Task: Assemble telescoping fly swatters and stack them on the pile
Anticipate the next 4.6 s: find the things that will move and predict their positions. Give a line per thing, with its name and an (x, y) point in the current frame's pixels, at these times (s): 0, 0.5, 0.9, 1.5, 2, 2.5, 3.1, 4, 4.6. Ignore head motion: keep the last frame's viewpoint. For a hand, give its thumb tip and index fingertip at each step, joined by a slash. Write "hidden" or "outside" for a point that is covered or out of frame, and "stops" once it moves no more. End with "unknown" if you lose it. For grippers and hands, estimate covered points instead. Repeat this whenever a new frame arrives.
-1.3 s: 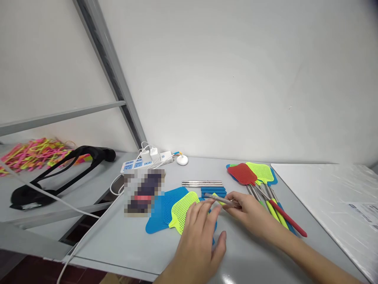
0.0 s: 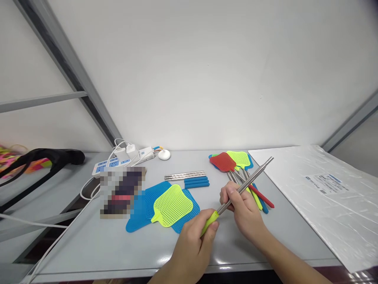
telescoping metal rod: (245, 185) (232, 195) (227, 180) (220, 187) (225, 190) (205, 185) (205, 189) (210, 191) (212, 196)
neon yellow handle grip: (210, 222) (211, 222) hidden hidden hidden (204, 204) (210, 221) (228, 210) (232, 217)
neon yellow swatter head: (173, 205) (173, 205) (173, 205) (173, 205) (173, 205) (173, 205) (173, 205) (174, 207) (174, 172)
left hand: (215, 223)/(218, 225) (216, 223)/(218, 226) (229, 199)/(232, 189) (228, 205)/(229, 193) (233, 207)/(233, 191) (213, 202)/(214, 206) (212, 207)/(217, 212) (174, 202)/(166, 185) (163, 172)/(162, 164)
right hand: (227, 186)/(226, 204) (219, 194)/(213, 184) (215, 174)/(224, 194) (208, 185)/(219, 201) (213, 189)/(219, 207) (245, 183)/(247, 178) (246, 181)/(247, 181) (222, 215)/(231, 226) (233, 223)/(222, 211)

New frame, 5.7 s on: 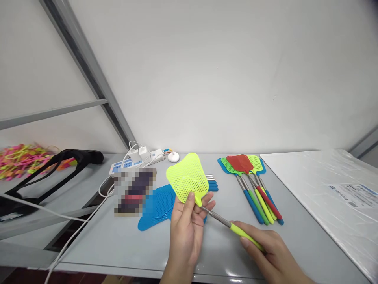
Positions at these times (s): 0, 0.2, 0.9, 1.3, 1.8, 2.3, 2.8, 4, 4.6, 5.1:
telescoping metal rod: (217, 217) (219, 215) (223, 211) (230, 214) (228, 209) (222, 215) (227, 184) (211, 188) (202, 200) (219, 190)
neon yellow handle grip: (246, 237) (248, 235) (251, 232) (250, 229) (251, 228) (240, 229) (235, 197) hidden (334, 218) (361, 186)
neon yellow swatter head: (187, 178) (185, 179) (184, 180) (194, 182) (192, 181) (185, 186) (207, 144) (135, 166) (69, 191) (76, 205)
left hand: (194, 193)/(190, 185) (195, 193)/(189, 184) (200, 193)/(199, 189) (211, 198)/(215, 198) (209, 206)/(205, 191) (198, 197)/(208, 193) (226, 166)/(237, 171) (213, 181)/(223, 194) (159, 184)/(157, 209) (154, 186)/(163, 205)
right hand: (242, 240)/(227, 225) (244, 238)/(229, 223) (246, 234)/(235, 221) (251, 224)/(244, 241) (252, 236)/(240, 221) (242, 224)/(234, 240) (227, 196)/(224, 206) (240, 201)/(236, 196) (271, 213)/(286, 219) (295, 195)/(303, 188)

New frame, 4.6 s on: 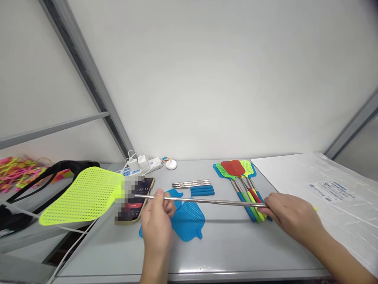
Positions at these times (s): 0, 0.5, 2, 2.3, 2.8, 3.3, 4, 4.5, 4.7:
telescoping metal rod: (201, 201) (215, 191) (229, 194) (225, 193) (217, 191) (232, 199) (247, 205) (248, 213) (253, 213)
neon yellow handle grip: (307, 207) (316, 178) (356, 194) (347, 198) (340, 191) (362, 202) (345, 206) (337, 211) (341, 212)
neon yellow swatter head: (84, 196) (93, 208) (81, 199) (83, 187) (88, 188) (108, 197) (129, 204) (127, 216) (132, 217)
left hand: (163, 188)/(161, 211) (159, 190)/(168, 206) (131, 187)/(143, 201) (177, 185)/(188, 195) (168, 183)/(177, 193) (153, 192)/(164, 197) (156, 198)/(174, 192) (153, 214)/(170, 204) (144, 214)/(156, 200)
right hand: (260, 208)/(273, 213) (278, 191)/(283, 185) (302, 182)/(298, 192) (275, 188)/(267, 195) (283, 184)/(273, 189) (315, 194)/(305, 195) (302, 198)/(296, 202) (295, 204)/(288, 211) (298, 203)/(293, 208)

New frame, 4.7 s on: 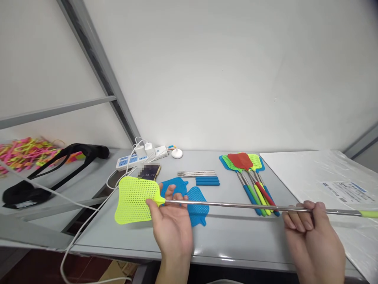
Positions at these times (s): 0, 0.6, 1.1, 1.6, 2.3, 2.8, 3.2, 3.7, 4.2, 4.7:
telescoping metal rod: (261, 207) (256, 213) (218, 204) (229, 214) (240, 214) (229, 177) (240, 173) (257, 164) (256, 167) hidden
neon yellow handle grip: (370, 214) (318, 214) (282, 217) (268, 224) (292, 248) (249, 207) (251, 204) (265, 188) (267, 189) (260, 183)
neon yellow swatter head: (138, 200) (180, 210) (147, 190) (182, 201) (198, 182) (213, 151) (232, 148) (247, 146) (248, 152) (241, 154)
red fly swatter: (253, 177) (253, 177) (253, 177) (253, 177) (253, 177) (254, 174) (253, 176) (246, 175) stops
left hand: (150, 198)/(162, 186) (194, 209)/(208, 202) (164, 190)/(174, 180) (202, 201)/(214, 196) (215, 191)/(228, 190) (235, 175)/(235, 176) (247, 171)/(244, 180) (262, 161)/(257, 169) (260, 168)/(257, 169) (210, 174)/(209, 179)
right hand: (311, 201)/(305, 205) (256, 202)/(246, 213) (281, 200)/(267, 210) (260, 209)/(244, 216) (272, 230)/(260, 229) (267, 198)/(271, 194) (261, 198)/(262, 199) (275, 196)/(267, 197) (267, 196)/(262, 188) (246, 176)/(240, 173)

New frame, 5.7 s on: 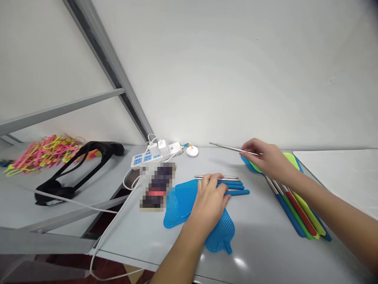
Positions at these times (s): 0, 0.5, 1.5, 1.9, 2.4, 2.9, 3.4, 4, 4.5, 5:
telescoping metal rod: (234, 148) (286, 147) (286, 179) (291, 181) (279, 175) (266, 182) (264, 177) (254, 190) (255, 192) (260, 187)
blue handle grip: (236, 192) (240, 162) (245, 202) (246, 202) (243, 195) (239, 193) (226, 180) (231, 187) (235, 191) (237, 184)
left hand: (228, 195)/(228, 193) (250, 118)/(248, 135) (258, 200)/(261, 207) (257, 201)/(252, 211) (250, 194)/(248, 204) (249, 197)/(249, 183) (202, 157)/(220, 163) (211, 165)/(233, 177) (219, 171)/(237, 183) (247, 191)/(235, 187)
right hand: (241, 153)/(242, 152) (297, 131)/(288, 139) (271, 185)/(261, 187) (270, 193)/(258, 196) (311, 167)/(322, 145) (273, 174)/(270, 180) (274, 172)/(274, 181) (265, 191)/(255, 192) (260, 192)/(253, 194) (261, 191)/(255, 180)

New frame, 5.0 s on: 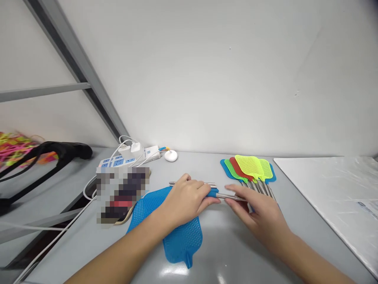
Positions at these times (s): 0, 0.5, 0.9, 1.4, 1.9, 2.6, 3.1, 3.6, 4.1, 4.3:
telescoping metal rod: (232, 197) (207, 166) (216, 178) (220, 184) (228, 191) (227, 191) (225, 190) (224, 190) (227, 194) (229, 201)
blue handle grip: (210, 194) (193, 182) (200, 192) (204, 196) hidden hidden hidden hidden hidden hidden
blue swatter head: (183, 237) (184, 239) (232, 245) (247, 232) (276, 166) (266, 167) (264, 167) (262, 165) (265, 170) (262, 174)
left hand: (218, 201)/(209, 197) (201, 177)/(205, 170) (209, 188)/(212, 187) (212, 194)/(217, 192) (216, 203)/(223, 194) (217, 202)/(222, 196) (216, 201)/(221, 196) (217, 200)/(217, 202) (220, 201)/(216, 214) (223, 203)/(220, 224)
right hand: (231, 201)/(226, 190) outside/(193, 257) (221, 262)/(222, 225) (233, 218)/(242, 211) (297, 162)/(296, 158) (287, 163)/(285, 161) (273, 166)/(281, 159) (263, 169)/(273, 159) (263, 174)/(264, 169) (262, 178)/(262, 173)

